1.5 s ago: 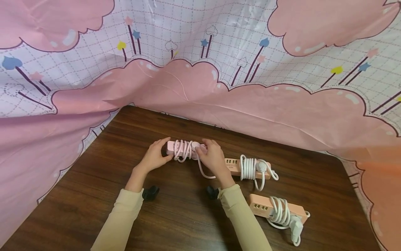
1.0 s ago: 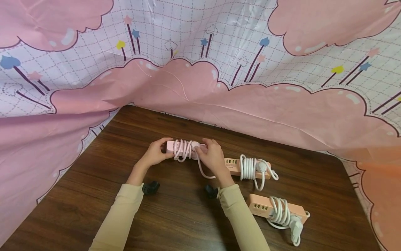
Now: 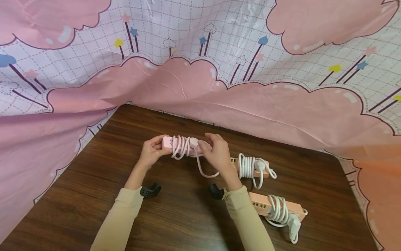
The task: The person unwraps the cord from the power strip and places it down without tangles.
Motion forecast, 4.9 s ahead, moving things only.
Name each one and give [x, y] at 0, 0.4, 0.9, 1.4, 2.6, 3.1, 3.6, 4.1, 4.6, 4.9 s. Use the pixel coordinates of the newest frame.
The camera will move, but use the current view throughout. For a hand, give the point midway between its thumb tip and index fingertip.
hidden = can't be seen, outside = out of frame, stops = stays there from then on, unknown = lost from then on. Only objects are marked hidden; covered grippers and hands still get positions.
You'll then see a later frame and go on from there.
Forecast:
pink power strip with pink cord: [185, 146] [190, 142] [204, 138] [220, 130] [225, 135] [225, 137] [209, 127] [201, 122] [202, 124] [205, 128]
left hand: [174, 144] [176, 141] [188, 136] [202, 129] [206, 133] [205, 136] [191, 127] [181, 122] [182, 123] [184, 125]
right hand: [205, 138] [209, 133] [222, 132] [235, 130] [236, 134] [234, 138] [239, 133] [252, 161] [237, 189] [228, 197]

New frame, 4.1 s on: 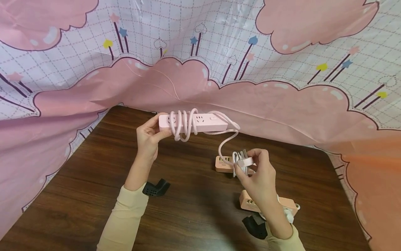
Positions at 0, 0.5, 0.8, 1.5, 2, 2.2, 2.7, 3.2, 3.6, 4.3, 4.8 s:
pink power strip with pink cord: [194, 122] [194, 125] [198, 128] [200, 132] [200, 133] [201, 134] [195, 134] [193, 135] [186, 128] [191, 124] [200, 130]
left hand: [174, 123] [174, 124] [177, 126] [178, 129] [178, 131] [178, 131] [172, 129] [170, 131] [164, 126] [167, 121] [173, 125]
right hand: [245, 159] [231, 188] [223, 196] [218, 200] [237, 152] [225, 147] [229, 145] [250, 133] [259, 157] [235, 196] [223, 173]

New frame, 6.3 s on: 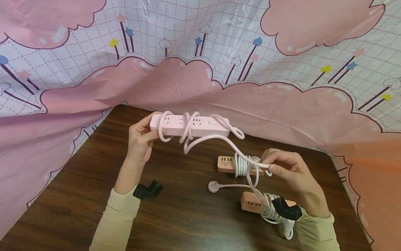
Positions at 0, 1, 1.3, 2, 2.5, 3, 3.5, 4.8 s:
pink power strip with pink cord: [190, 125] [194, 123] [197, 125] [193, 127] [188, 124] [184, 118] [190, 122] [197, 130]
left hand: [168, 121] [171, 120] [173, 120] [168, 121] [164, 121] [157, 116] [165, 118] [171, 123]
right hand: [264, 167] [217, 178] [212, 152] [228, 135] [254, 137] [233, 171] [220, 164] [237, 134]

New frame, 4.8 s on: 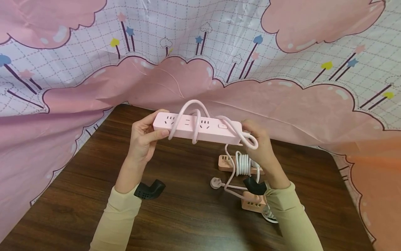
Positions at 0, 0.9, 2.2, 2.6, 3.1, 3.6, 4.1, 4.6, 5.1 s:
pink power strip with pink cord: [198, 128] [189, 119] [191, 120] [190, 123] [185, 126] [179, 121] [181, 118] [186, 119] [185, 120]
left hand: [172, 122] [167, 117] [168, 116] [164, 117] [160, 119] [156, 117] [157, 113] [161, 115] [160, 115]
right hand: [238, 132] [234, 188] [199, 153] [231, 129] [270, 126] [272, 167] [228, 198] [211, 159] [226, 138]

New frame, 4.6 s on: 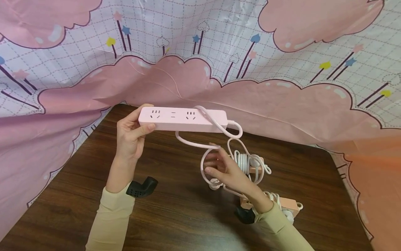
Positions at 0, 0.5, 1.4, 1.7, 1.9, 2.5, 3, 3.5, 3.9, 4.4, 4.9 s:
pink power strip with pink cord: [183, 119] [182, 120] [157, 123] [140, 122] [137, 126] [142, 129] [152, 137] [151, 143] stops
left hand: [157, 115] [156, 116] [136, 118] [121, 119] [119, 123] [127, 128] [141, 134] [140, 142] [139, 150] [153, 139] [221, 152]
right hand: [208, 159] [224, 138] [284, 119] [285, 134] [283, 147] [291, 145] [268, 151] [265, 150] [267, 155] [266, 155] [263, 154]

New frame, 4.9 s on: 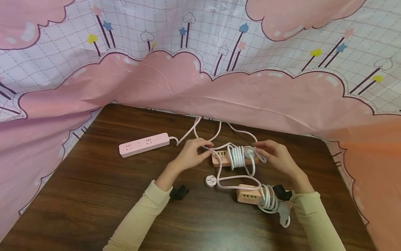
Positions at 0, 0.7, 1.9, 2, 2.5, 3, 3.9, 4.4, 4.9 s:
peach power strip with white cord: [236, 157] [236, 156] [239, 150] [240, 146] [229, 136] [221, 134] [218, 140] [221, 141] [220, 143]
left hand: [214, 148] [224, 154] [228, 150] [227, 147] [214, 137] [206, 136] [203, 142] stops
right hand: [257, 148] [255, 147] [263, 142] [264, 140] [254, 130] [245, 127] [235, 134] [238, 138] [237, 141]

